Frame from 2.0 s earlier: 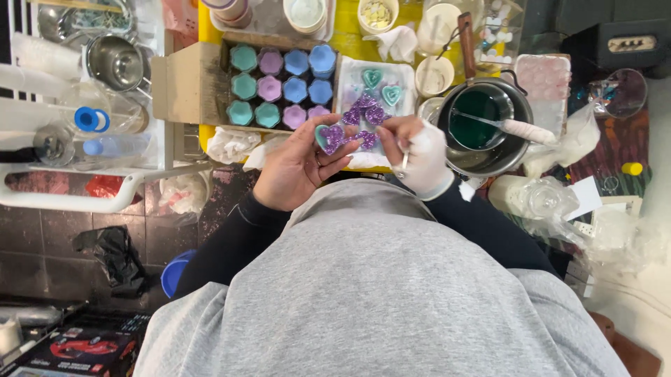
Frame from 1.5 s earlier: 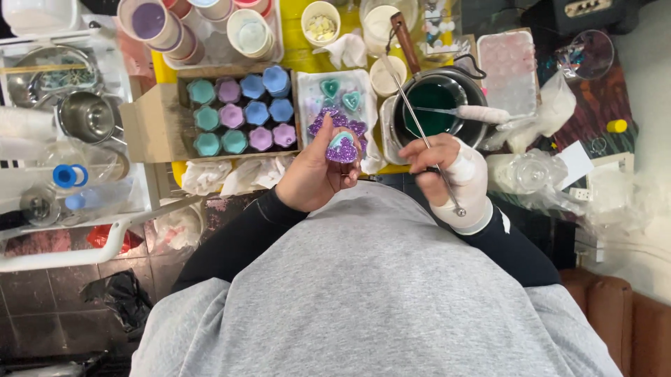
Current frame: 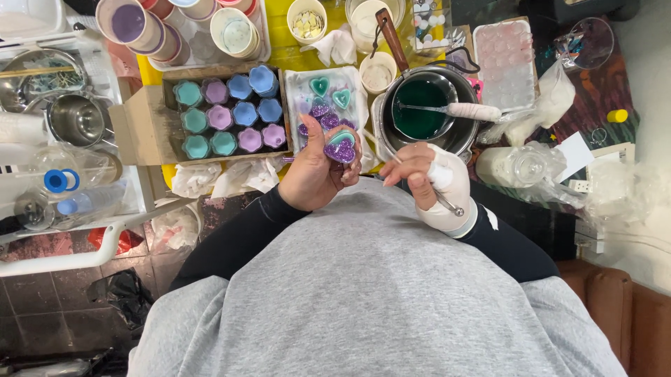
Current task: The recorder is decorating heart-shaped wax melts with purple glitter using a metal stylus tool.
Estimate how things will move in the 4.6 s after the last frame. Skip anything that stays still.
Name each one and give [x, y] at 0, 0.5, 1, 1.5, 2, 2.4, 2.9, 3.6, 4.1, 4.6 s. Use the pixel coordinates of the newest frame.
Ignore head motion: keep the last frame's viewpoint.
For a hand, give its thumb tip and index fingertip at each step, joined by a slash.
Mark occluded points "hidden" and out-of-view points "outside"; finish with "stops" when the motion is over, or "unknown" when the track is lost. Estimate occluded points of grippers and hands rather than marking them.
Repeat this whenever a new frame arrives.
teal heart wax melt with purple glitter: [341, 147] [340, 148] [339, 157] [348, 157] [350, 159] [341, 153] stops
metal stylus with ball end: [401, 163] [388, 164] [413, 154] [378, 132] [372, 130] [399, 135] [398, 155] [375, 157] [374, 157] [378, 143]
left hand: [303, 113]/[352, 149] [303, 116]/[351, 147] [304, 114]/[348, 163] [323, 120]/[364, 147] [323, 125]/[366, 153] [314, 117]/[355, 156] [304, 114]/[348, 154] [314, 116]/[343, 153] [316, 118]/[340, 152] [322, 118]/[339, 155]
right hand: [408, 178]/[392, 180] [399, 182]/[385, 186] [411, 182]/[409, 173] [353, 176]/[387, 164] [346, 188]/[383, 162] [370, 191]/[398, 158] [423, 193]/[399, 182] [398, 190]/[388, 189] [393, 176]/[386, 188] [390, 171]/[385, 182]

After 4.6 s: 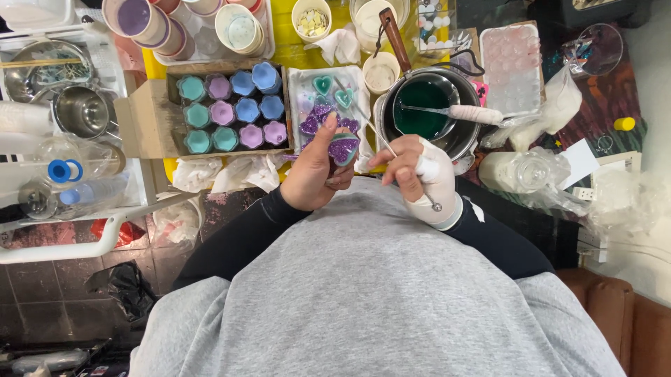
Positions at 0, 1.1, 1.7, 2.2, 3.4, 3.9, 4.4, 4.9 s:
metal stylus with ball end: [385, 142] [387, 153] [401, 147] [386, 161] [392, 153] [393, 136] [388, 118] [392, 162]
left hand: [329, 115]/[344, 154] [331, 117]/[344, 150] [333, 120]/[359, 157] [329, 122]/[363, 149] [329, 121]/[352, 152] [334, 120]/[360, 161] [334, 127]/[366, 147] [309, 111]/[348, 156]
right hand: [397, 170]/[391, 182] [394, 170]/[387, 182] [418, 163]/[402, 176] [396, 176]/[387, 190] [400, 172]/[388, 180] [357, 185]/[397, 169] [352, 171]/[394, 167] [412, 206]/[399, 187]

